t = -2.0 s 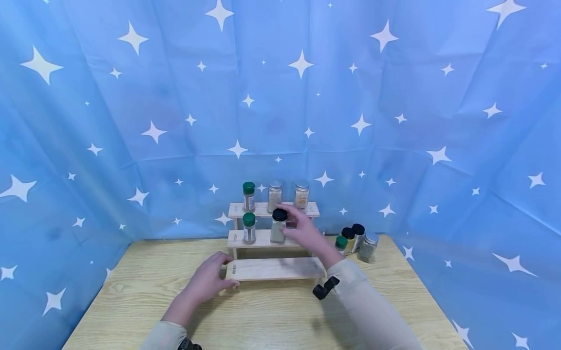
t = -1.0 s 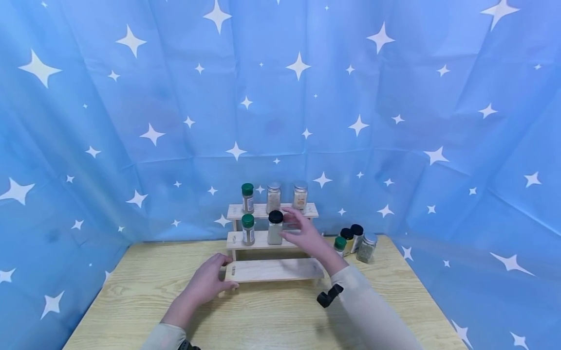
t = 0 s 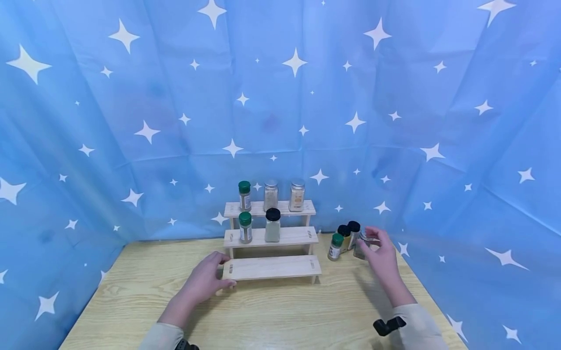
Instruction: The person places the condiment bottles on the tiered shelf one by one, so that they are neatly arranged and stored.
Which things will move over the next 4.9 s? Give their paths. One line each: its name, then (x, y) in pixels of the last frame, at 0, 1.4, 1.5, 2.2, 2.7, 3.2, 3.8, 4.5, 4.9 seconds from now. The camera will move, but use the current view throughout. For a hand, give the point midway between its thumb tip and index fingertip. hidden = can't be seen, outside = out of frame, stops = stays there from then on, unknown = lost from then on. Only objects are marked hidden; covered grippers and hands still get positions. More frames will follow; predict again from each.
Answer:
silver-lidded glass jar of gray-green herbs: (362, 244) (365, 245) (366, 244) (357, 233) (333, 224) (307, 222) (298, 224) stops
right hand: (369, 235) (370, 240) (370, 239) (363, 227) (338, 218) (312, 216) (301, 218) (317, 226) (342, 233)

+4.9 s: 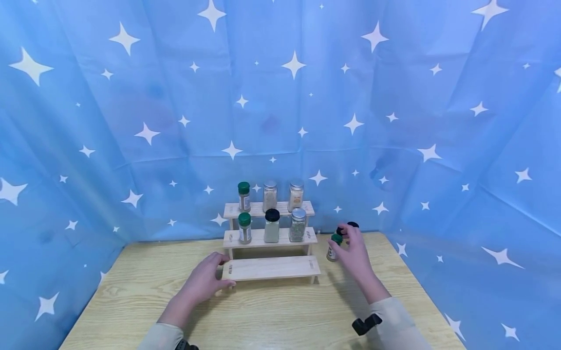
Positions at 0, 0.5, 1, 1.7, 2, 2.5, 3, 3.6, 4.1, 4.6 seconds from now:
small green-capped spice bottle: (334, 247) (334, 247) (334, 249) (334, 250) (327, 249) (301, 253) (273, 255) (252, 256) (246, 259) (244, 259)
right hand: (340, 233) (342, 239) (340, 243) (340, 242) (332, 242) (306, 246) (277, 248) (255, 250) (248, 253) (249, 253)

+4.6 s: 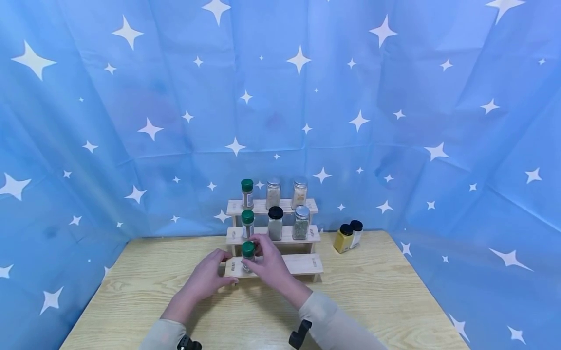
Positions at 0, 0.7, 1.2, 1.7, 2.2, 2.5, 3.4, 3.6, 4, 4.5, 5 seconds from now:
black-capped jar of yellow spice: (343, 238) (343, 238) (343, 238) (343, 238) (342, 239) (343, 239) (342, 242) (343, 243) (342, 245) (337, 244) (328, 247)
right hand: (252, 251) (283, 255) (319, 251) (348, 240) (353, 232) (351, 229) (348, 235) (348, 237) (347, 238) (345, 238) (334, 240)

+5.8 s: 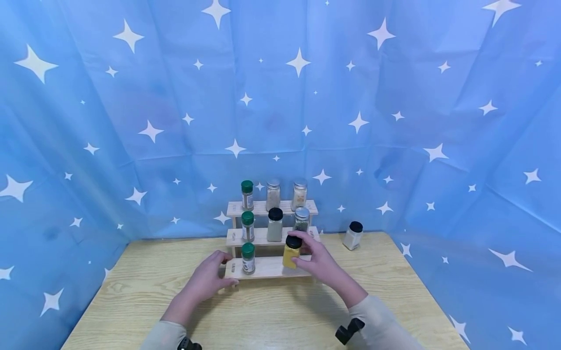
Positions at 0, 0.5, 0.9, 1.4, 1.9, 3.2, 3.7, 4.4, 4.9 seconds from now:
black-capped jar of yellow spice: (292, 253) (281, 255) (277, 258) stops
black-capped jar of white spice: (352, 235) (352, 235) (352, 235) (352, 235) (352, 235) (353, 235) (354, 235) (348, 242) (341, 245)
right hand: (297, 246) (286, 250) (281, 252) (282, 254) (283, 252) (364, 230) (362, 229) (355, 235) (347, 240)

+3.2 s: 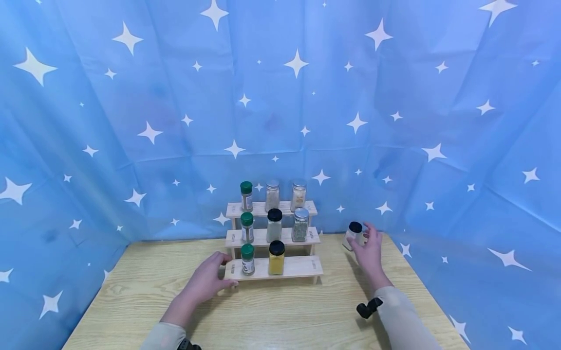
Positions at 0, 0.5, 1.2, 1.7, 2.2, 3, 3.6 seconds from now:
black-capped jar of white spice: (352, 235) (352, 235) (347, 242) (340, 245) (331, 249) (307, 255) (303, 257)
right hand: (364, 230) (361, 229) (354, 236) (346, 240) (337, 246) (312, 250) (308, 251)

